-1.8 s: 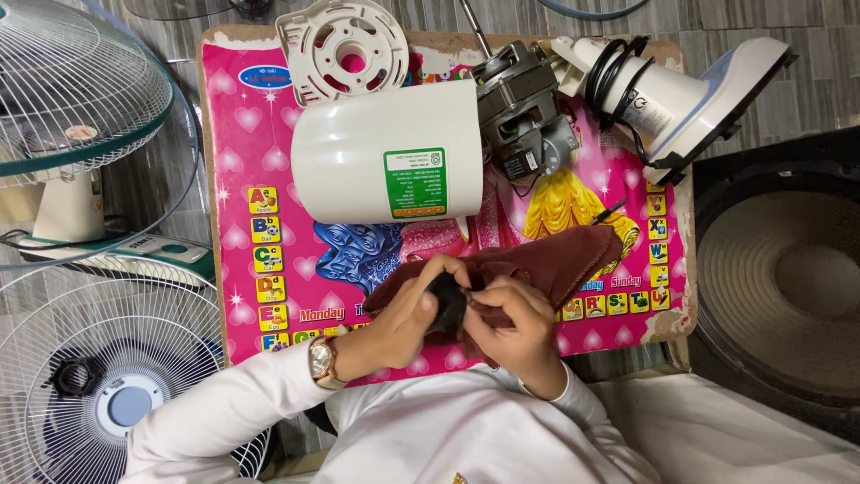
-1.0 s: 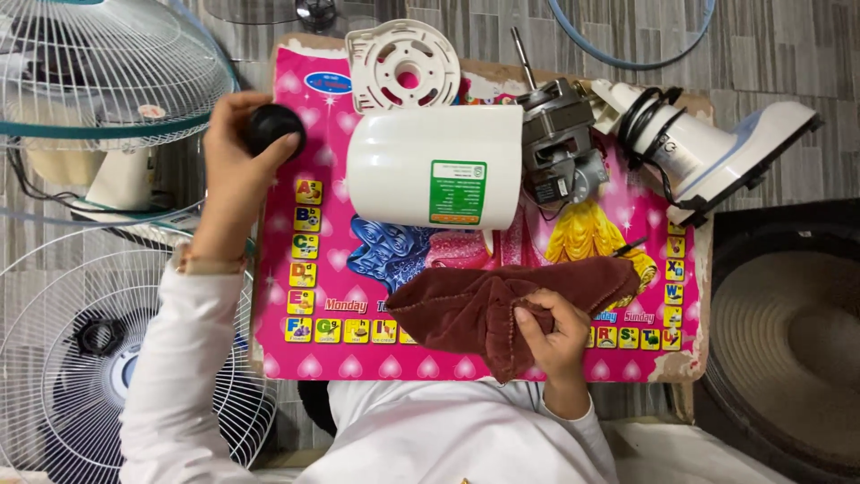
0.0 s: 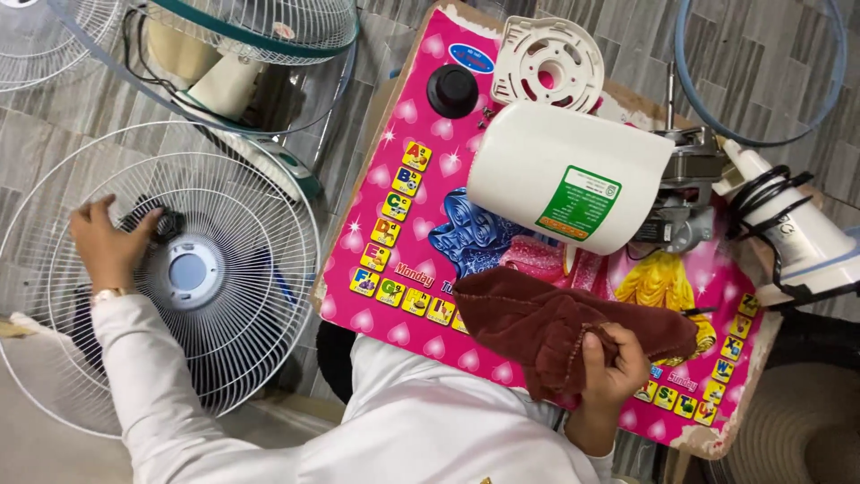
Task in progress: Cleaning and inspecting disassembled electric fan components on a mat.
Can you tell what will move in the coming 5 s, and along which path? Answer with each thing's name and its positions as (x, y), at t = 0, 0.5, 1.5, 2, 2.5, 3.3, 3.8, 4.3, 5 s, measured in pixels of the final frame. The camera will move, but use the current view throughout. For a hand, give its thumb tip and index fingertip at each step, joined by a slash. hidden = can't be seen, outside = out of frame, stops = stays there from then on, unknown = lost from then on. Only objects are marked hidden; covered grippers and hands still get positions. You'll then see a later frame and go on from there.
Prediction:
black notched ring nut: (156, 222) (148, 211) (562, 334) (555, 341) (555, 346) (570, 323) (567, 328) (559, 332) (562, 344)
maroon cloth: (559, 329) (565, 328) (633, 324) (620, 323) (617, 321) (603, 326) (598, 325) stops
left hand: (158, 211)/(112, 199) (169, 206)/(140, 193) (567, 272)/(593, 334) (583, 291)/(560, 358) (593, 302)/(565, 354) (575, 294)/(567, 315) (585, 293)/(573, 318) (584, 301)/(567, 320) (606, 342)/(577, 335)
right hand: (591, 338)/(598, 331) (590, 342)/(598, 335) (583, 363)/(602, 347) (573, 360)/(571, 331) (581, 374)/(573, 334) (594, 347)/(558, 342) (587, 348)/(558, 342) (583, 361)/(570, 343) (618, 351)/(576, 354)

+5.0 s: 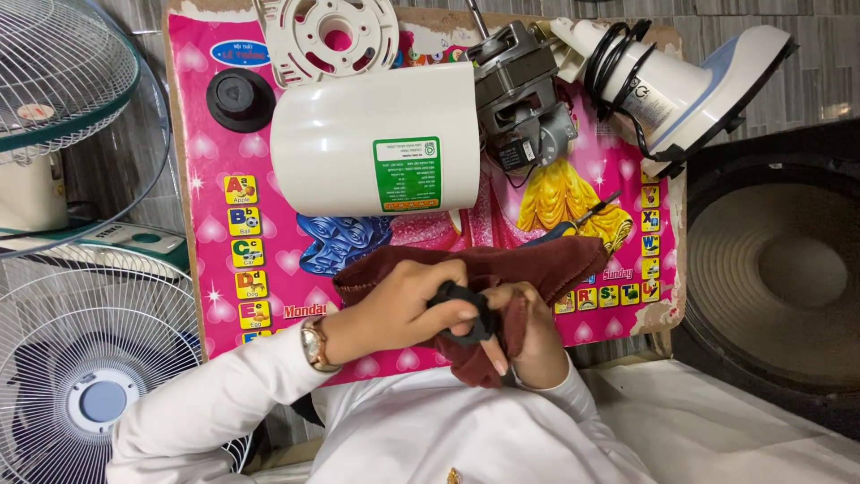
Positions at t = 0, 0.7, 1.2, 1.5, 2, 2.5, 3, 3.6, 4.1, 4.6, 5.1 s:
black notched ring nut: (461, 312) (457, 313) (465, 312) (460, 320) (461, 317) (464, 323) (465, 320) (466, 323) (444, 292) (452, 301) (460, 302)
left hand: (475, 309)/(454, 309) (477, 299)/(458, 298) (464, 282)/(454, 301) (461, 282)/(449, 308) (457, 281)/(443, 305) (459, 287)/(446, 308) (460, 289)/(445, 308) (464, 294)/(459, 306) (420, 238)/(433, 282) (446, 255)/(433, 306) (437, 270)/(439, 302)
right hand: (518, 289)/(483, 310) (491, 332)/(491, 309) (487, 306)/(473, 295) (480, 336)/(468, 306) (479, 332)/(468, 310) (476, 344)/(465, 313) (481, 345)/(467, 315) (497, 328)/(473, 309) (489, 297)/(484, 302) (460, 335)/(460, 285) (492, 298)/(461, 313)

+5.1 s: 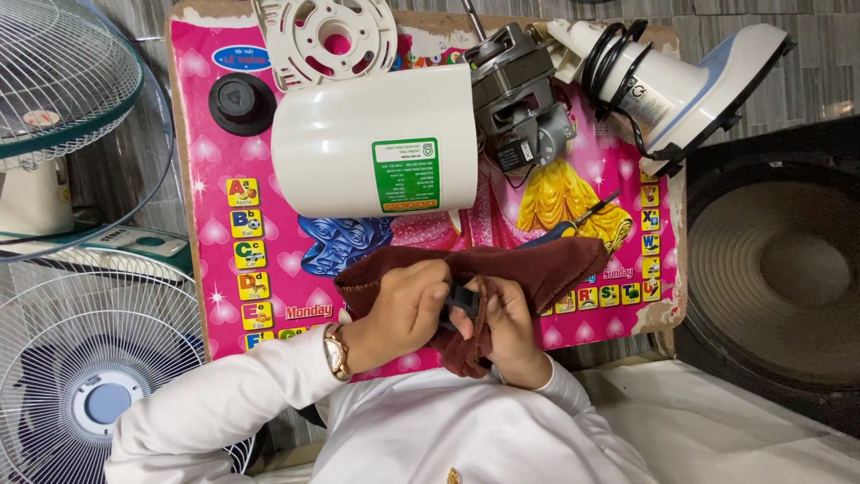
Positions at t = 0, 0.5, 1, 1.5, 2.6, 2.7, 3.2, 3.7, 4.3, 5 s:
black notched ring nut: (458, 302) (453, 304) (454, 303) (448, 303) (436, 310) (439, 316) (450, 314) (472, 290) (462, 307) (466, 319)
left hand: (434, 271)/(437, 302) (427, 259)/(431, 301) (428, 259)/(437, 296) (425, 253)/(432, 295) (420, 249)/(428, 291) (428, 261)/(427, 300) (449, 279)/(438, 304) (470, 297)/(462, 286) (463, 301)/(460, 295) (466, 315)/(459, 303)
right hand: (489, 298)/(460, 314) (484, 301)/(456, 319) (483, 296)/(457, 319) (471, 302)/(449, 314) (441, 328)/(439, 308) (441, 332)/(441, 313) (471, 309)/(453, 307) (503, 286)/(488, 292) (491, 318)/(472, 308) (455, 353)/(464, 333)

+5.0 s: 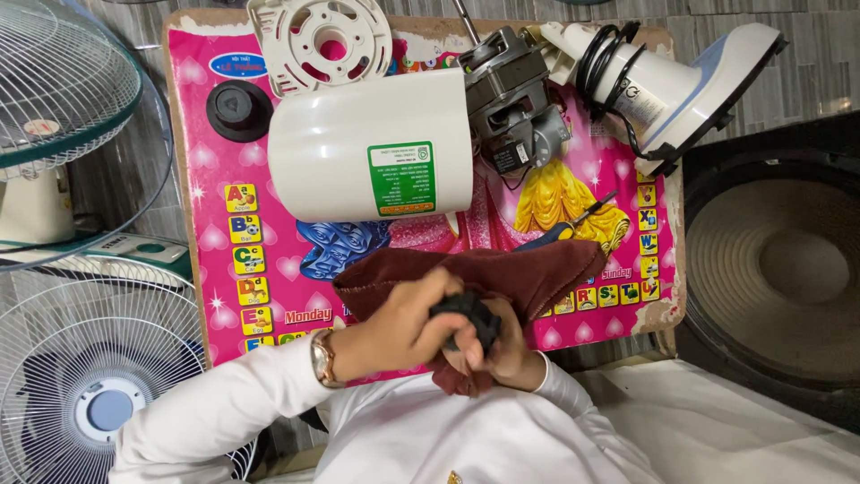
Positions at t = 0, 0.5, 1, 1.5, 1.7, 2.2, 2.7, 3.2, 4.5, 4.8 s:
black notched ring nut: (465, 320) (472, 294) (456, 295) (460, 302) (463, 307) (464, 306) (458, 309) (456, 309) (457, 314) (461, 322)
left hand: (464, 316)/(457, 304) (470, 307)/(458, 292) (443, 265)/(443, 279) (465, 297)/(450, 293) (460, 294)/(451, 296) (456, 282)/(453, 291) (448, 279)/(447, 292) (442, 279)/(445, 297) (447, 269)/(437, 309) (455, 280)/(444, 313)
right hand: (455, 355)/(464, 335) (523, 298)/(476, 307) (525, 295)/(482, 284) (480, 324)/(467, 285) (496, 305)/(486, 298) (499, 303)/(493, 299) (481, 321)/(491, 302) (476, 333)/(488, 308) (465, 345)/(470, 292) (495, 316)/(471, 304)

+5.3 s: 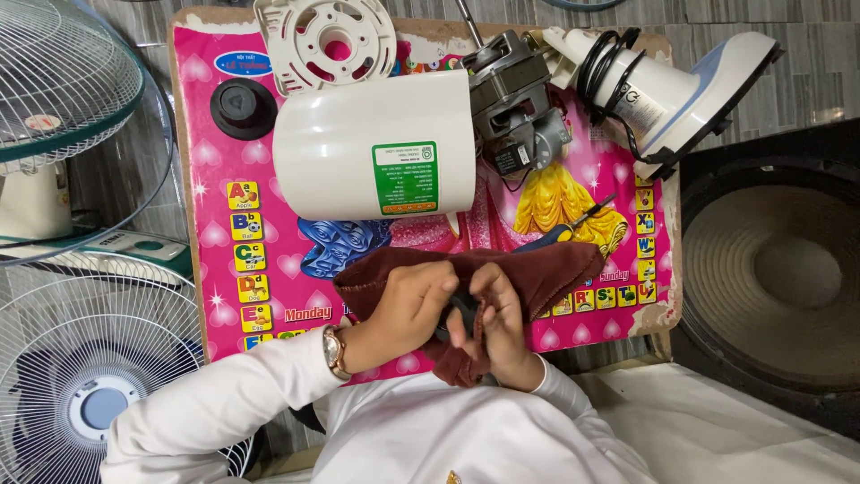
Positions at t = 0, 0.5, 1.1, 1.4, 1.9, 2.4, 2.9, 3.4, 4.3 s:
black notched ring nut: (457, 317) (449, 310) (436, 309) (432, 301) (441, 306) (444, 322) (441, 314) (440, 304) (423, 287)
left hand: (450, 272)/(440, 308) (428, 250)/(439, 292) (418, 240)/(427, 297) (416, 233)/(424, 289) (431, 250)/(426, 307) (433, 257)/(429, 316) (438, 255)/(433, 321) (435, 244)/(437, 298) (405, 218)/(468, 250)
right hand: (492, 312)/(478, 288) (458, 341)/(477, 311) (446, 334)/(447, 297) (476, 320)/(470, 316) (439, 335)/(446, 291) (445, 346)/(444, 309) (453, 341)/(456, 300) (475, 314)/(460, 296) (501, 294)/(492, 278)

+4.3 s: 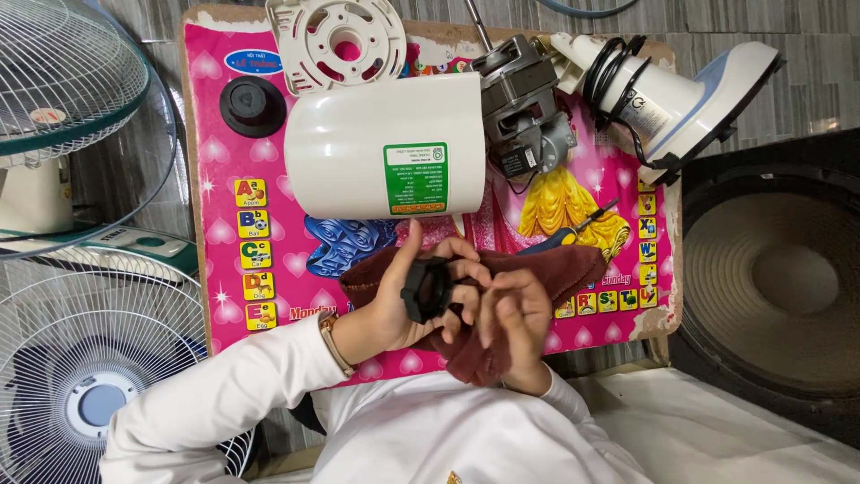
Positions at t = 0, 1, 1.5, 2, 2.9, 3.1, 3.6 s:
black notched ring nut: (427, 289) (438, 267) (443, 283) (439, 294) (443, 294) (435, 289) (442, 287)
maroon cloth: (488, 293) (492, 296) (497, 278) stops
left hand: (411, 220)/(473, 253) (440, 243)/(470, 235) (439, 282)/(475, 275) (432, 300)/(467, 289) (442, 268)/(476, 287) (433, 255)/(471, 279) (441, 279)/(473, 293)
right hand: (505, 297)/(497, 281) (496, 302)/(528, 264) (455, 314)/(460, 299) (446, 323)/(444, 323) (446, 343)/(436, 342) (472, 348)/(463, 334) (447, 316)/(446, 311)

